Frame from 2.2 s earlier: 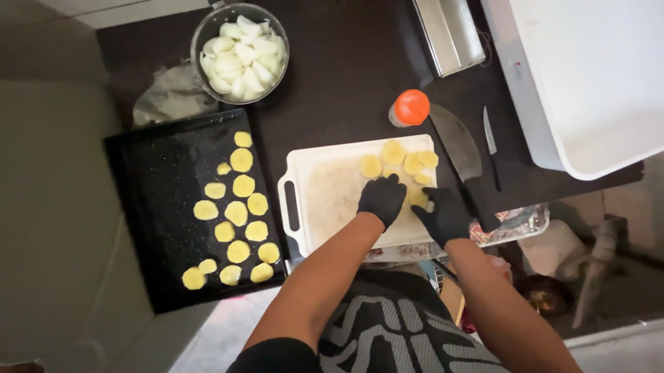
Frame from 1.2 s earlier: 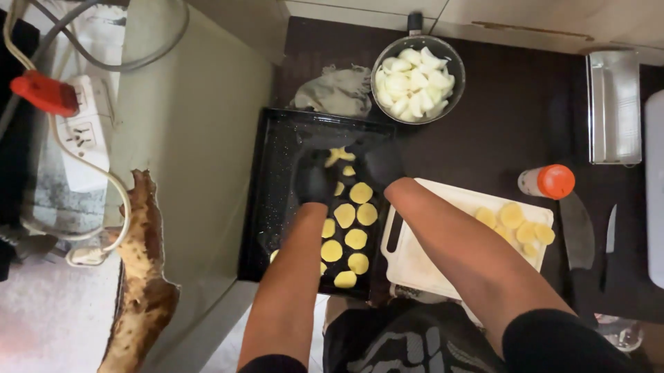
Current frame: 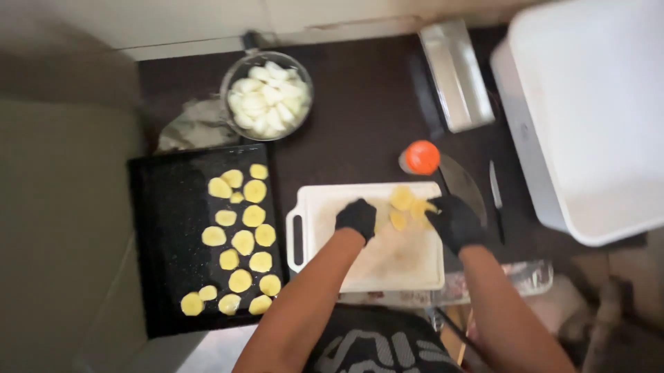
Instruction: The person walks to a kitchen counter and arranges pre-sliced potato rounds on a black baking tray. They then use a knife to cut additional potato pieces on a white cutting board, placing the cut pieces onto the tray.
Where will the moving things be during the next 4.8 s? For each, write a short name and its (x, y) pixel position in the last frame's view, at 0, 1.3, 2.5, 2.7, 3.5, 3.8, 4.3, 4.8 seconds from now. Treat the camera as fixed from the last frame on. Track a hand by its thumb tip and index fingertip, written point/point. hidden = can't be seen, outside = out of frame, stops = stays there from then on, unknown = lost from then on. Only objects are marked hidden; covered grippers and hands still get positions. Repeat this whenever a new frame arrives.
large potato slice: hidden hidden hidden (377, 207) (155, 176) (200, 166) (194, 159) (202, 163)
oval potato slice: (423, 208) (247, 160) stops
left hand: (368, 232)/(368, 221) (229, 192)/(220, 183) (393, 205)/(393, 188) (378, 211)/(378, 198) (176, 170)/(164, 162) (218, 183)/(213, 170) (220, 177)/(220, 157) (219, 176)/(218, 169)
right hand: (425, 210)/(430, 201) (250, 189)/(247, 166) (412, 215)/(425, 201) (411, 212)/(418, 201) (207, 173)/(208, 168) (238, 187)/(231, 181) (386, 246)/(372, 237) (398, 250)/(384, 243)

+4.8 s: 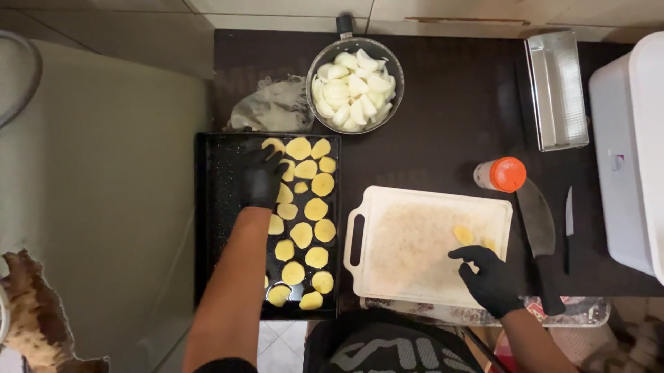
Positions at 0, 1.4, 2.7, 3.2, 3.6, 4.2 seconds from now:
potato slice: (463, 235) (403, 234) (268, 175) (282, 171) (282, 178) (282, 178)
small potato slice: (489, 245) (490, 236) (325, 211) stops
left hand: (281, 162)/(281, 154) (411, 242)/(405, 217) (269, 176)/(263, 171) (275, 179)/(274, 174) (278, 197)/(275, 186) (296, 206)/(292, 189)
right hand: (465, 267)/(451, 257) (487, 246)/(489, 232) (326, 229)/(336, 220) (377, 268)/(378, 261) (371, 275)/(372, 269) (388, 287)/(389, 281)

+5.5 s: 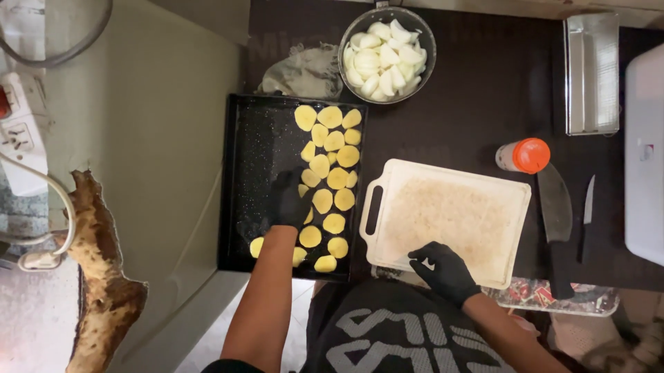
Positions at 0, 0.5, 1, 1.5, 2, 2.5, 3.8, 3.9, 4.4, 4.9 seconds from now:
potato slice: hidden hidden hidden hidden hidden (310, 227) (326, 223) stops
left hand: (311, 188)/(300, 173) (319, 201)/(306, 187) (321, 214)/(309, 192) (339, 219)/(318, 192) (333, 217)/(326, 199) (313, 230)/(310, 215) (333, 246)/(338, 227) (335, 243)/(338, 225) (332, 242)/(337, 219) (326, 241)/(323, 219)
right hand: (411, 264)/(412, 258) (417, 266)/(418, 261) (417, 269)/(418, 263) (419, 272)/(419, 266) (419, 274)/(419, 268) (418, 275)/(418, 269) (404, 274)/(403, 267) stops

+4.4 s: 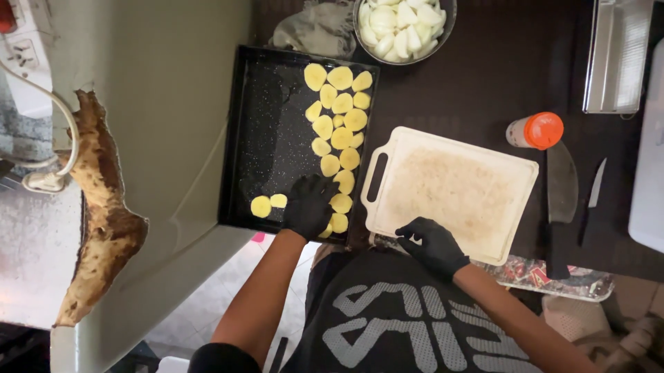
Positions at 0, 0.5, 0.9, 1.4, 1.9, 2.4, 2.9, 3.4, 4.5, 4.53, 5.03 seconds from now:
round potato slice: (260, 206) (260, 206) (260, 206) (260, 206) (260, 206) (260, 206) (260, 206) hidden (290, 218) stops
small potato slice: (278, 200) (278, 200) (278, 200) (278, 200) (278, 200) (278, 200) (278, 200) (285, 201) (311, 195) stops
left hand: (331, 208)/(338, 185) (326, 206)/(324, 184) (317, 216)/(315, 201) (312, 222)/(311, 214) (326, 227)/(320, 216) (306, 215)/(301, 212) (301, 222)/(299, 209) (285, 205)/(279, 191) (288, 212)/(284, 202) (288, 212)/(284, 202) (293, 235)/(284, 221)
right hand: (400, 241)/(400, 236) (402, 242)/(401, 237) (401, 244)/(400, 238) (390, 242)/(389, 236) (391, 246)/(391, 240) (394, 249)/(393, 242) (392, 249)/(391, 241) (392, 249)/(391, 241) (393, 248)/(393, 240) (393, 248)/(393, 239) (387, 238)/(385, 223)

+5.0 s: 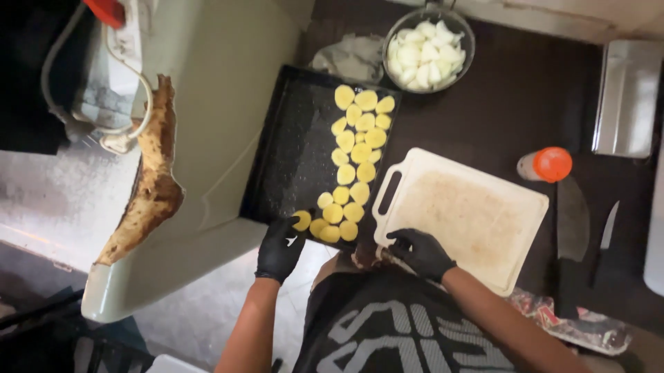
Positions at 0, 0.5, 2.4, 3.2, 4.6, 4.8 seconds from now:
large kitchen knife: (573, 246) (573, 246) (573, 246) (573, 246) (490, 225) (488, 224)
peeled potato: hidden hidden outside (511, 311) (453, 217) (455, 217)
left hand: (303, 233)/(297, 219) (357, 74)/(357, 50) unknown
right hand: (392, 249)/(391, 235) (435, 278)/(458, 256) outside (514, 334)/(532, 296) (504, 274)/(505, 257) (505, 271)/(506, 259)

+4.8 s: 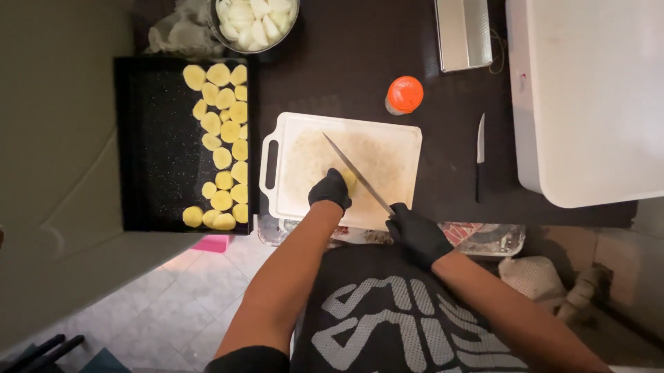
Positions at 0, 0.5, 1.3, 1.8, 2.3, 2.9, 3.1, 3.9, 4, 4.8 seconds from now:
large kitchen knife: (365, 182) (352, 164) (345, 169) (352, 172) (353, 183) (349, 173) (350, 174) (355, 191) (352, 189) (349, 182)
left hand: (350, 202)/(335, 182) (347, 202)/(335, 184) (347, 199)/(333, 180) (345, 201)/(332, 177) (347, 200)/(334, 178) (345, 197)/(332, 176) (343, 198)/(332, 178) (344, 199)/(333, 179) (344, 199)/(333, 179) (336, 197)/(328, 182)
right hand: (388, 223)/(393, 210) (372, 203)/(379, 196) (366, 213)/(374, 204) (368, 212)/(375, 203) (373, 226)/(379, 216) (366, 212)/(373, 206) (365, 215)/(373, 209) (368, 231)/(378, 224) (367, 232)/(376, 223) (357, 223)/(367, 218)

